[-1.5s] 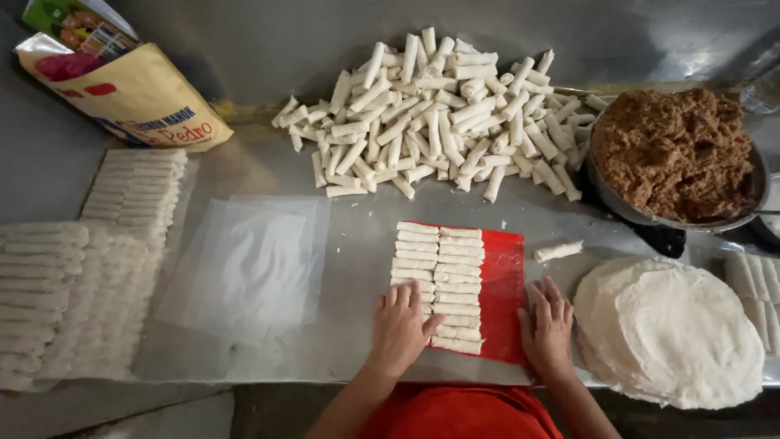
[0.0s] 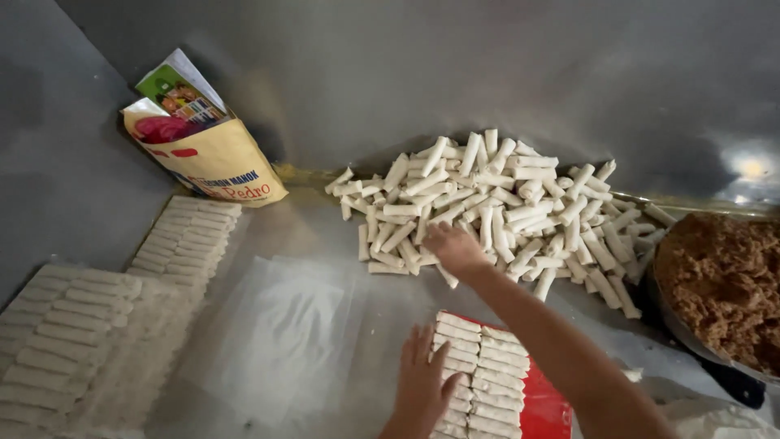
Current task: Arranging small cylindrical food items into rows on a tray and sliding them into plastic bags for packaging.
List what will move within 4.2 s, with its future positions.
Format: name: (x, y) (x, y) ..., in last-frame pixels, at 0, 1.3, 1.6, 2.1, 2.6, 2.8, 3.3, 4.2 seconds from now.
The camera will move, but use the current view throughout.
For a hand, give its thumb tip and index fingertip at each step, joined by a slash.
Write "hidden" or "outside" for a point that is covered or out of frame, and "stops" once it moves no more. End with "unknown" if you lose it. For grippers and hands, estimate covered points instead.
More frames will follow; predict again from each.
white spring roll: hidden (500, 335) (510, 375) (502, 421) (505, 431) (511, 437) outside outside
white spring roll: hidden (501, 354) (529, 391) (522, 402) (530, 438) (525, 433) outside outside
white spring roll: hidden (468, 314) (407, 301) stops
left hand: (462, 373)/(448, 342) (475, 345)/(467, 335) (447, 332)/(445, 331) (509, 411)/(503, 402) (512, 436)/(496, 422) outside/(510, 424) outside outside
right hand: (433, 251)/(427, 249) (521, 342)/(515, 329) (544, 369)/(529, 351) (524, 399)/(516, 364) outside outside/(530, 422) outside outside

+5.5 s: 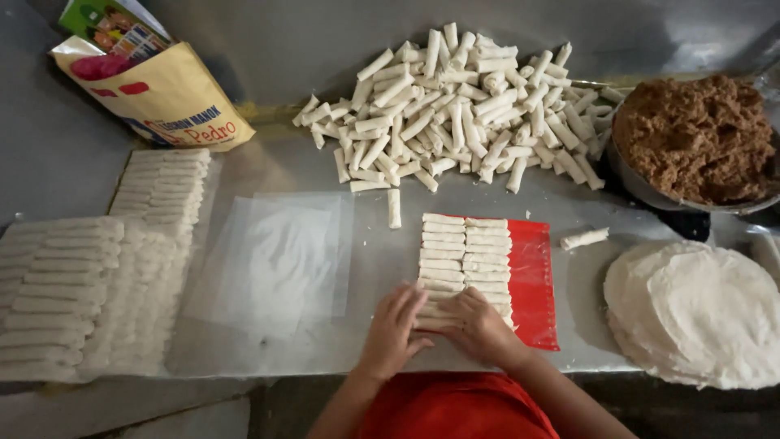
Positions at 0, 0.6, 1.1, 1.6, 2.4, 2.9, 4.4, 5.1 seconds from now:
white spring roll: (394, 209) (394, 209) (399, 251) (439, 297) hidden hidden hidden hidden
white spring roll: hidden hidden hidden hidden hidden hidden (512, 176) (475, 251)
left hand: (435, 342)/(424, 293) (439, 326)/(439, 310) (438, 322)/(430, 306) (442, 323)/(438, 290) (444, 324)/(439, 297) (433, 309)/(438, 298) (443, 326)/(440, 298) (450, 325)/(438, 297)
right hand: (436, 328)/(438, 309) (428, 231)/(427, 240) (414, 251)/(409, 254) (439, 299)/(445, 302) (369, 146)/(348, 122) (372, 174)/(356, 161) (518, 180)/(509, 165) (467, 258)/(473, 255)

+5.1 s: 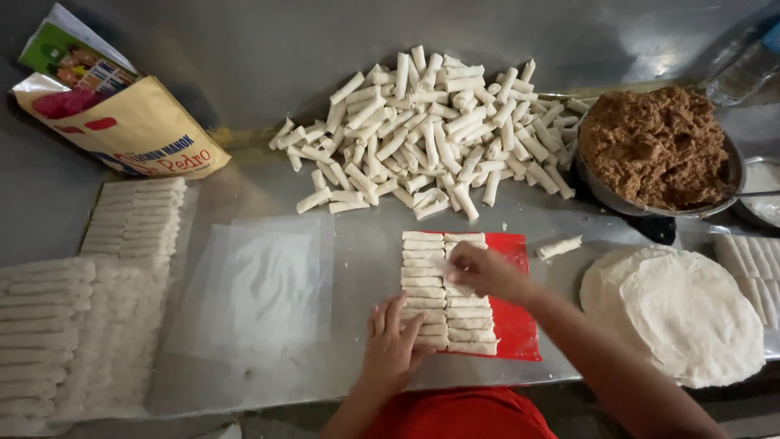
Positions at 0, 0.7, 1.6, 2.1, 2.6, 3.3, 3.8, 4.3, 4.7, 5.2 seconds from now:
white spring roll: (466, 202) (466, 202) (466, 202) (456, 194) (426, 287) hidden hidden hidden hidden hidden
loosely wrapped spring roll: (430, 206) (430, 206) (430, 206) (430, 206) (430, 206) (425, 211) (431, 249) (439, 257) (454, 271) (471, 268)
left hand: (435, 346)/(423, 317) (433, 346)/(422, 307) (442, 342)/(420, 312) (445, 342)/(420, 293) (453, 341)/(422, 295) (454, 342)/(426, 289) (417, 254)/(415, 248) (433, 266)/(433, 253) (441, 273)/(430, 269) (469, 266)/(476, 266)
right hand: (448, 277)/(454, 274) (486, 222)/(472, 223) (430, 294)/(430, 296) (460, 205)/(467, 207) (425, 289)/(424, 291) (434, 217)/(432, 208) (439, 252)/(439, 253) (453, 265)/(447, 253) (480, 263)/(469, 266) (489, 284)/(497, 282)

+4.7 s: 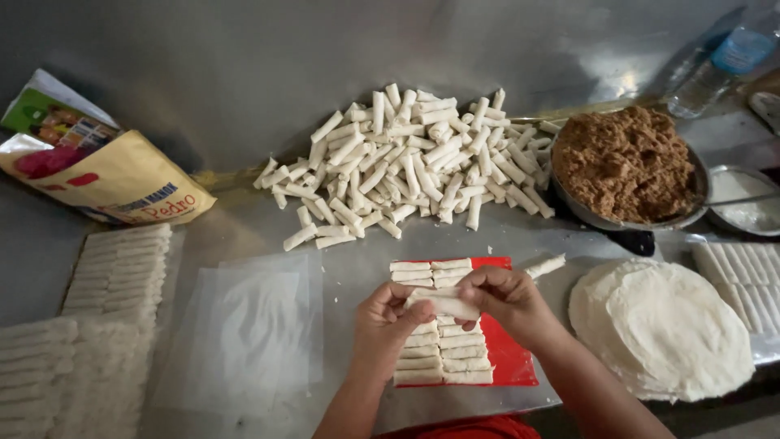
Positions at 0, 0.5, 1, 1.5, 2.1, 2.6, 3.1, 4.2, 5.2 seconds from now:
loosely wrapped spring roll: (441, 304) (457, 300) (539, 294) (593, 268) (666, 294) (701, 294) (694, 302) (414, 302) hidden
left hand: (429, 306)/(418, 302) (456, 297)/(463, 296) (529, 286)/(537, 288) (589, 260)/(583, 254) (661, 282)/(656, 266) (714, 293)/(714, 283) (732, 312)/(712, 294) (365, 318)/(354, 289) (434, 337)/(403, 298)
right hand: (466, 293)/(456, 297) (477, 315)/(484, 313) outside/(770, 243) (748, 252)/(729, 239) (766, 298)/(681, 255) outside/(717, 240) (738, 299)/(718, 290) (423, 291)/(425, 284) (311, 236)/(305, 229)

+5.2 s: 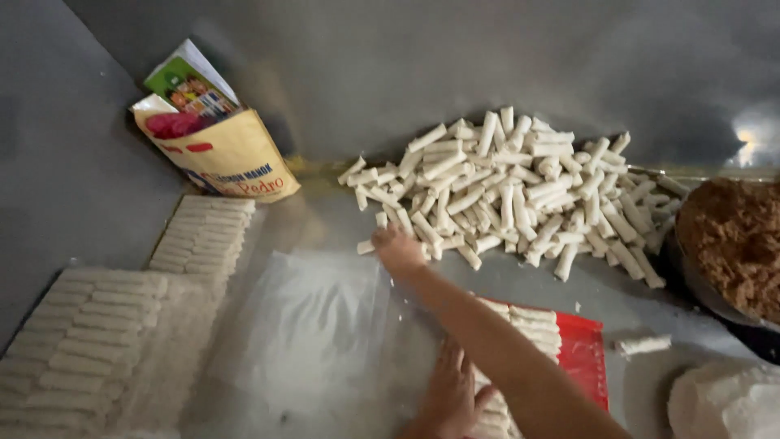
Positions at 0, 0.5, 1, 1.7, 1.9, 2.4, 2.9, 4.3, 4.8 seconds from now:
white spring roll: (370, 245) (471, 312) hidden hidden hidden hidden hidden hidden hidden
white spring roll: (469, 256) (469, 256) (469, 256) (447, 263) (478, 269) (533, 273) stops
white spring roll: (408, 255) (408, 255) (408, 255) (408, 255) (408, 255) (401, 252) (441, 288) hidden hidden
white spring roll: hidden hidden hidden hidden hidden hidden hidden (443, 226) (482, 245)
right hand: (382, 245)/(377, 236) (481, 315)/(483, 316) (478, 289)/(469, 294) (454, 267)/(466, 277) (499, 276)/(502, 281) (413, 263)/(410, 246) (445, 289)/(430, 284) (423, 237)/(434, 231) (493, 258)/(496, 248)

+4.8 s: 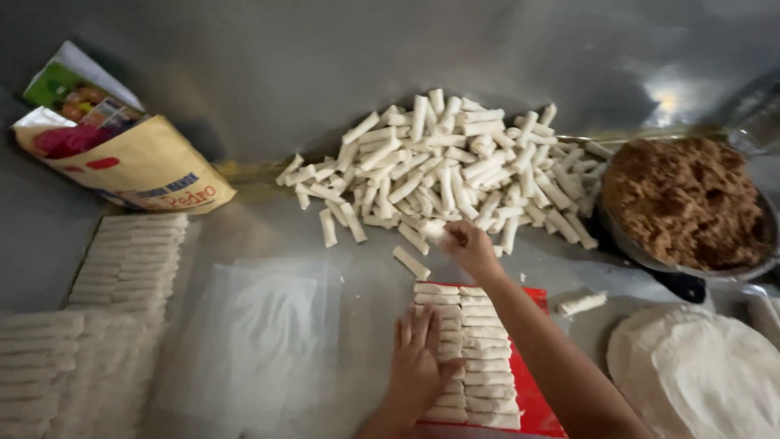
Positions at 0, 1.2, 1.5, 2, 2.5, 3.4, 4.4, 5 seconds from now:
white spring roll: (430, 229) (438, 292) hidden hidden hidden hidden hidden hidden
white spring roll: (411, 262) (411, 262) (419, 254) (436, 290) hidden hidden hidden hidden
left hand: (465, 360)/(436, 311) (466, 354)/(439, 314) (464, 351)/(438, 312) (465, 340)/(436, 300) (464, 339)/(437, 293) (394, 319)/(407, 278) (401, 356)/(411, 312) (403, 361)/(411, 314)
right hand: (443, 241)/(445, 229) (465, 259)/(470, 262) (435, 261)/(432, 253) (445, 295)/(445, 294) (435, 245)/(431, 251) (489, 287)/(472, 261) (476, 411)/(465, 410) (467, 412)/(465, 391)

